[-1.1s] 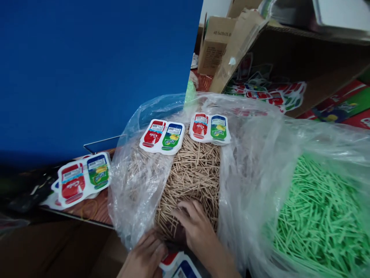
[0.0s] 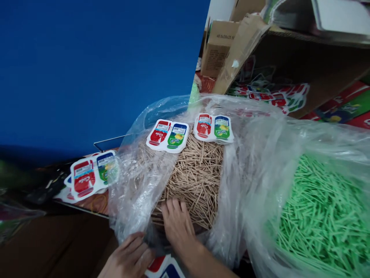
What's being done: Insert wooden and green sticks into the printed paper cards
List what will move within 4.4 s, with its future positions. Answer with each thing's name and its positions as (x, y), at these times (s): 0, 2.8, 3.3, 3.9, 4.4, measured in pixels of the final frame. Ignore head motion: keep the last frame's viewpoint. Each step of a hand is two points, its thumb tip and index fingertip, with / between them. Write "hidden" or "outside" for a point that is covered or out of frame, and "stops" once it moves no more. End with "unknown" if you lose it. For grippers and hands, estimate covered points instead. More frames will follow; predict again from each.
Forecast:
red and green printed card: (164, 269) (154, 205) (176, 185) (187, 196) (185, 198)
bunch of wooden sticks: hidden (196, 232) (210, 230) (215, 230) (213, 231)
left hand: (136, 262)/(153, 263) (144, 194)/(141, 198) (170, 189)/(165, 192) (180, 187)/(180, 189) (179, 192)/(178, 193)
right hand: (166, 211)/(160, 204) (196, 234)/(187, 236) (209, 231)/(196, 229) (213, 230)/(200, 228) (212, 234)/(199, 230)

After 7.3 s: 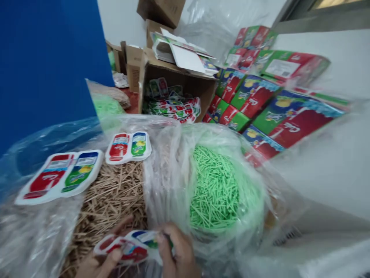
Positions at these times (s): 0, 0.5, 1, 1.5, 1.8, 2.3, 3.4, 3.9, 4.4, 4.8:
red and green printed card: (132, 246) (166, 240) (177, 252) (186, 263) (186, 260) (184, 261) (183, 263) (183, 264) (184, 261) (207, 247)
bunch of green sticks: hidden hidden hidden hidden hidden hidden hidden hidden (220, 205) (214, 212)
right hand: (161, 234)/(152, 235) (186, 234)/(174, 244) (222, 227)/(211, 222) (231, 234)/(220, 229) (226, 231)/(216, 221) (205, 227)/(205, 221) (210, 226)/(203, 214) (215, 222)/(207, 211) (217, 206)/(212, 205) (218, 196)/(212, 196)

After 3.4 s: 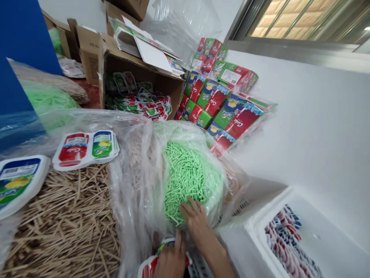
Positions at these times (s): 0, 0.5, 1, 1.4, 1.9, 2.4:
red and green printed card: (159, 259) (159, 261) (160, 257) (180, 235) (180, 232) hidden
bunch of green sticks: hidden hidden (191, 194) (184, 201) (185, 203) (137, 246)
left hand: (169, 251)/(183, 234) (169, 251)/(184, 233) (168, 257)/(183, 232) (175, 243)/(188, 222) (180, 236)/(185, 235) unknown
right hand: (183, 216)/(176, 207) (187, 211)/(180, 204) (188, 196)/(184, 196) (187, 186)/(183, 188) (184, 199)/(180, 198) (134, 253)/(125, 262)

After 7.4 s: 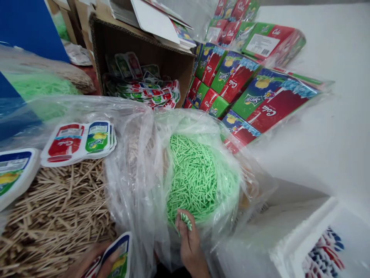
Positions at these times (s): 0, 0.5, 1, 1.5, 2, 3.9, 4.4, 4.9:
red and green printed card: hidden hidden hidden (119, 272) (116, 276) outside outside outside
bunch of green sticks: (186, 221) (187, 222) (191, 222) (141, 236) (128, 240) hidden hidden hidden
right hand: (183, 224)/(175, 212) (184, 224)/(176, 213) (184, 227)/(176, 216) (134, 233)/(129, 244) (122, 236)/(115, 244) outside unknown

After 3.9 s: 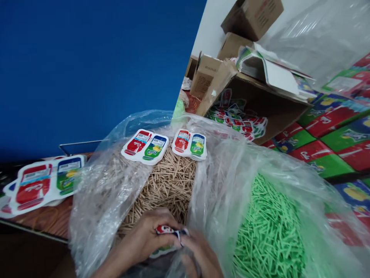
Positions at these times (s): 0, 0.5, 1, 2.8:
red and green printed card: (171, 238) (165, 224) (162, 197) hidden
left hand: (184, 244)/(180, 237) (169, 232)/(170, 214) (157, 187)/(156, 181) unknown

